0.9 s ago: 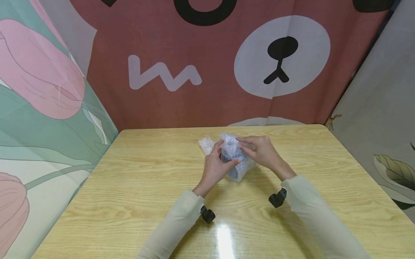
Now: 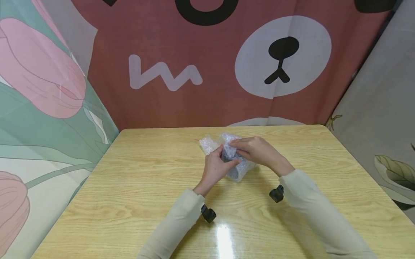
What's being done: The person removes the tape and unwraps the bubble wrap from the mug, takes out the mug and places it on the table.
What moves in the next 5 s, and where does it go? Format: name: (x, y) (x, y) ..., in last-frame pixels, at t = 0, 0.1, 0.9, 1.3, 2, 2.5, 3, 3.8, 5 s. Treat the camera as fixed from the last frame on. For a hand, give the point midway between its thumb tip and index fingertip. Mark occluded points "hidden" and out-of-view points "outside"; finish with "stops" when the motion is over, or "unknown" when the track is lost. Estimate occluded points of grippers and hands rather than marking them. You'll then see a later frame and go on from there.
right hand: (235, 148) (235, 148) (235, 144) (237, 140) (237, 142) (240, 145) (242, 144) (246, 139) (252, 133)

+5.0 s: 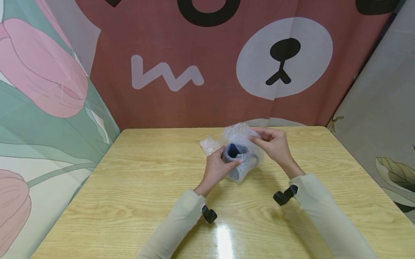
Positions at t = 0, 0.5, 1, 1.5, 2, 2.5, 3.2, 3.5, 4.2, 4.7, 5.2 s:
clear bubble wrap sheet: (241, 151) (243, 149) (244, 148) (245, 145) (246, 144) (248, 142) (251, 141) (252, 141) (254, 142) stops
right hand: (253, 134) (257, 133) (260, 130) (265, 126) (269, 123) (275, 122) (282, 122) (284, 124) (290, 130) (292, 134) (293, 138)

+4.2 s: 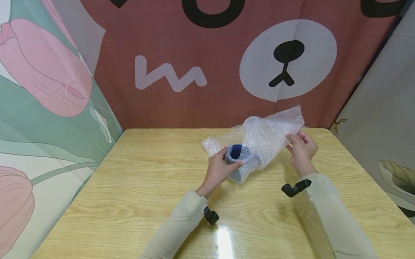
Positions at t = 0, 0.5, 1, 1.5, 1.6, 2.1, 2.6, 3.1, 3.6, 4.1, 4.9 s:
right hand: (292, 132) (295, 136) (296, 140) (295, 145) (294, 145) (294, 148) (294, 147) (297, 142) (287, 131) (263, 140) (249, 158)

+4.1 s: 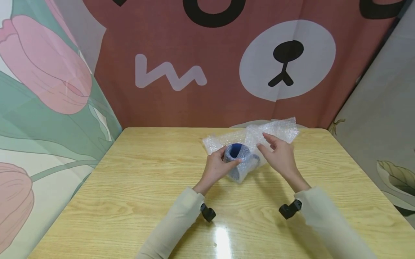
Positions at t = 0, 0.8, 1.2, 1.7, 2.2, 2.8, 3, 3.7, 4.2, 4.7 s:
right hand: (262, 139) (248, 157) (244, 159) (244, 159) (248, 155) (259, 139) (258, 138) (257, 138) (266, 134) (277, 133)

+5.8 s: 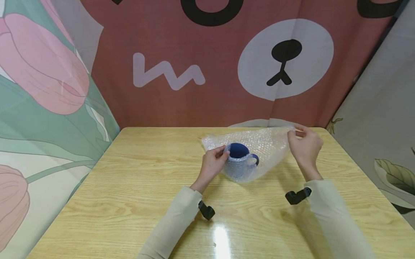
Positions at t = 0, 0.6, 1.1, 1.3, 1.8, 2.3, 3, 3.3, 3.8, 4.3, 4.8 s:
clear bubble wrap sheet: (254, 150) (256, 151) (259, 153) (260, 153) (264, 155) (266, 157) (268, 158) stops
right hand: (296, 127) (308, 135) (312, 142) (314, 145) (318, 158) (320, 170) (320, 183) (318, 186) stops

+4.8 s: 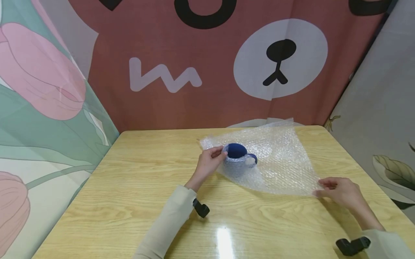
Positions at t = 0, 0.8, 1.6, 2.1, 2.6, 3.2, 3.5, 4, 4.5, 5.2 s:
left hand: (228, 150) (225, 147) (227, 143) (228, 141) (229, 142) (228, 144) (228, 144) (226, 144) (223, 142) (228, 145)
right hand: (320, 187) (314, 173) (281, 159) (262, 159) (251, 160) (249, 160) (249, 160) (249, 160) (249, 162) (246, 158)

